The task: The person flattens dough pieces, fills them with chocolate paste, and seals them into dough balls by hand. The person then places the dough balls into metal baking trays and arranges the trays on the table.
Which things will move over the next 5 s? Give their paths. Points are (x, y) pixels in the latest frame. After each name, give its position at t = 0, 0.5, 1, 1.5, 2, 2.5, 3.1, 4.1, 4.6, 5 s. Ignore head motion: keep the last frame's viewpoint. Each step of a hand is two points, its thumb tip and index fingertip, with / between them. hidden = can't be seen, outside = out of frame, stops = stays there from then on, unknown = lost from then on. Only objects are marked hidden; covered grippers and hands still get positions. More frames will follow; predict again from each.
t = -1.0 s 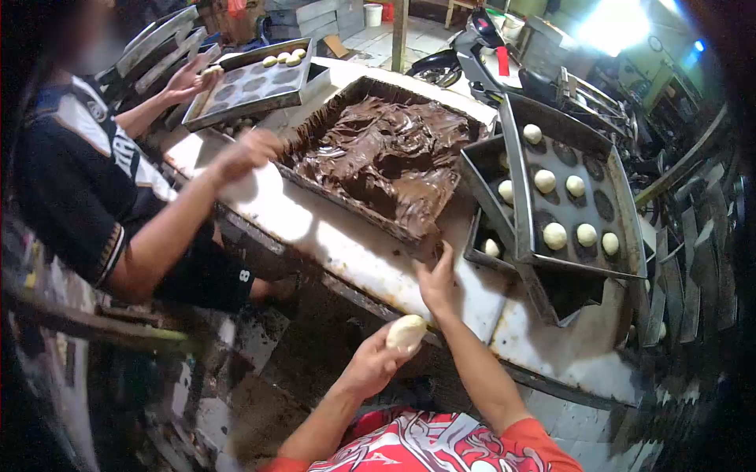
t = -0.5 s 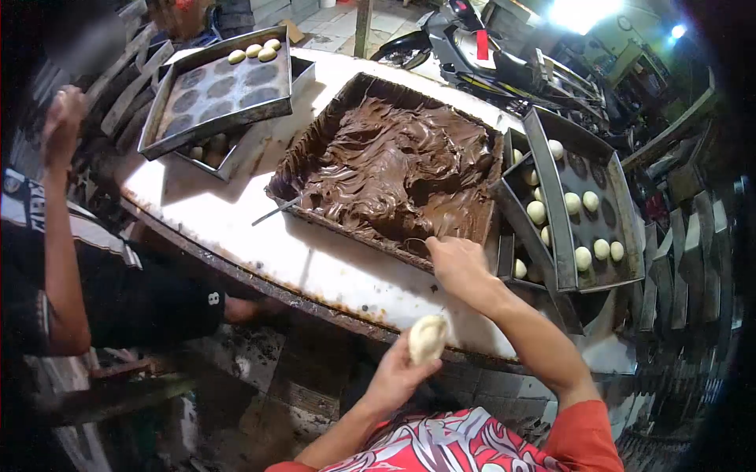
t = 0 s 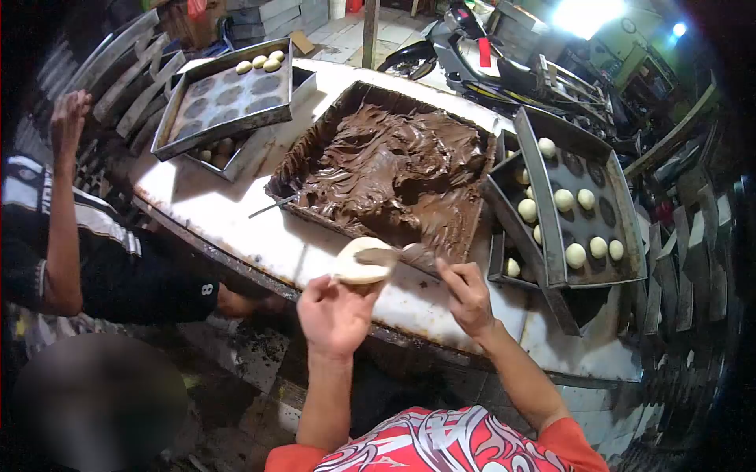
pale dough ball: (364, 261) (518, 378) (590, 347) (596, 359) (601, 371) (608, 211) stops
pale dough ball: hidden hidden hidden hidden hidden (525, 205) (466, 399) (364, 251) (472, 347) (587, 359)
metal spoon: (404, 256) (476, 296) (476, 296) (476, 296) (476, 296) (476, 296) (476, 296) (389, 255) (456, 286) (456, 286)
left hand: (336, 272)/(360, 247) (536, 379)/(535, 360) (605, 356)/(600, 342) (553, 332)/(552, 315) (537, 230)/(535, 220) (546, 218)/(525, 206) (456, 397)/(460, 375) (339, 254)/(361, 241) (471, 350)/(460, 314) (577, 361)/(572, 347)
right hand: (448, 282)/(438, 261) (543, 363)/(533, 359) (606, 359)/(608, 349) (596, 337)/(599, 337) (611, 357)/(609, 355) (621, 198)/(618, 198) (471, 323)/(487, 300) (407, 264)/(403, 254) (487, 303)/(486, 289) (585, 379)/(590, 362)

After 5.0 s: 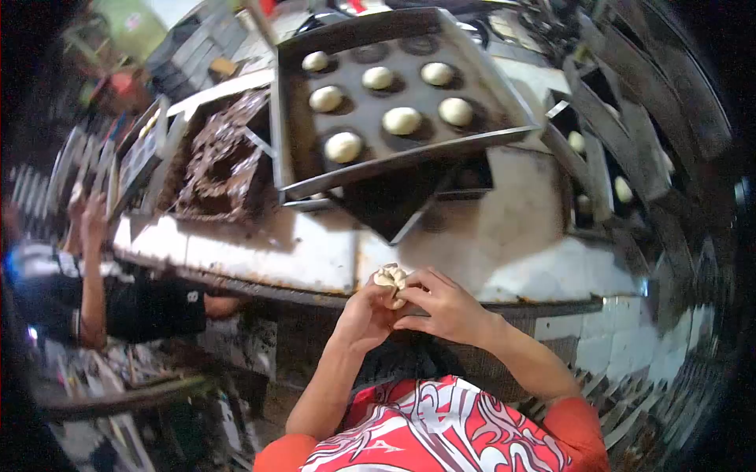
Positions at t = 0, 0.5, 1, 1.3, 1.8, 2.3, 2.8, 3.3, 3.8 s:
pale dough ball: (391, 283) (509, 278) (527, 279) (519, 262) (497, 262) (479, 263) outside (396, 36) (292, 53)
pale dough ball: hidden hidden hidden hidden hidden hidden hidden (201, 102) (273, 298)
left hand: (391, 286)/(397, 267) (495, 273)/(504, 265) (520, 273)/(525, 263) (525, 256)/(521, 248) (444, 315)/(452, 270) (226, 162)/(230, 147) (288, 124)/(295, 120) (204, 114)/(198, 112) (286, 302)/(282, 279)
right hand: (400, 314)/(401, 287) (506, 311)/(518, 285) (525, 291)/(528, 276) (528, 288)/(531, 267) (479, 266)/(480, 257) (486, 262)/(493, 255) outside (405, 11)/(413, 15) (260, 287)/(257, 276)

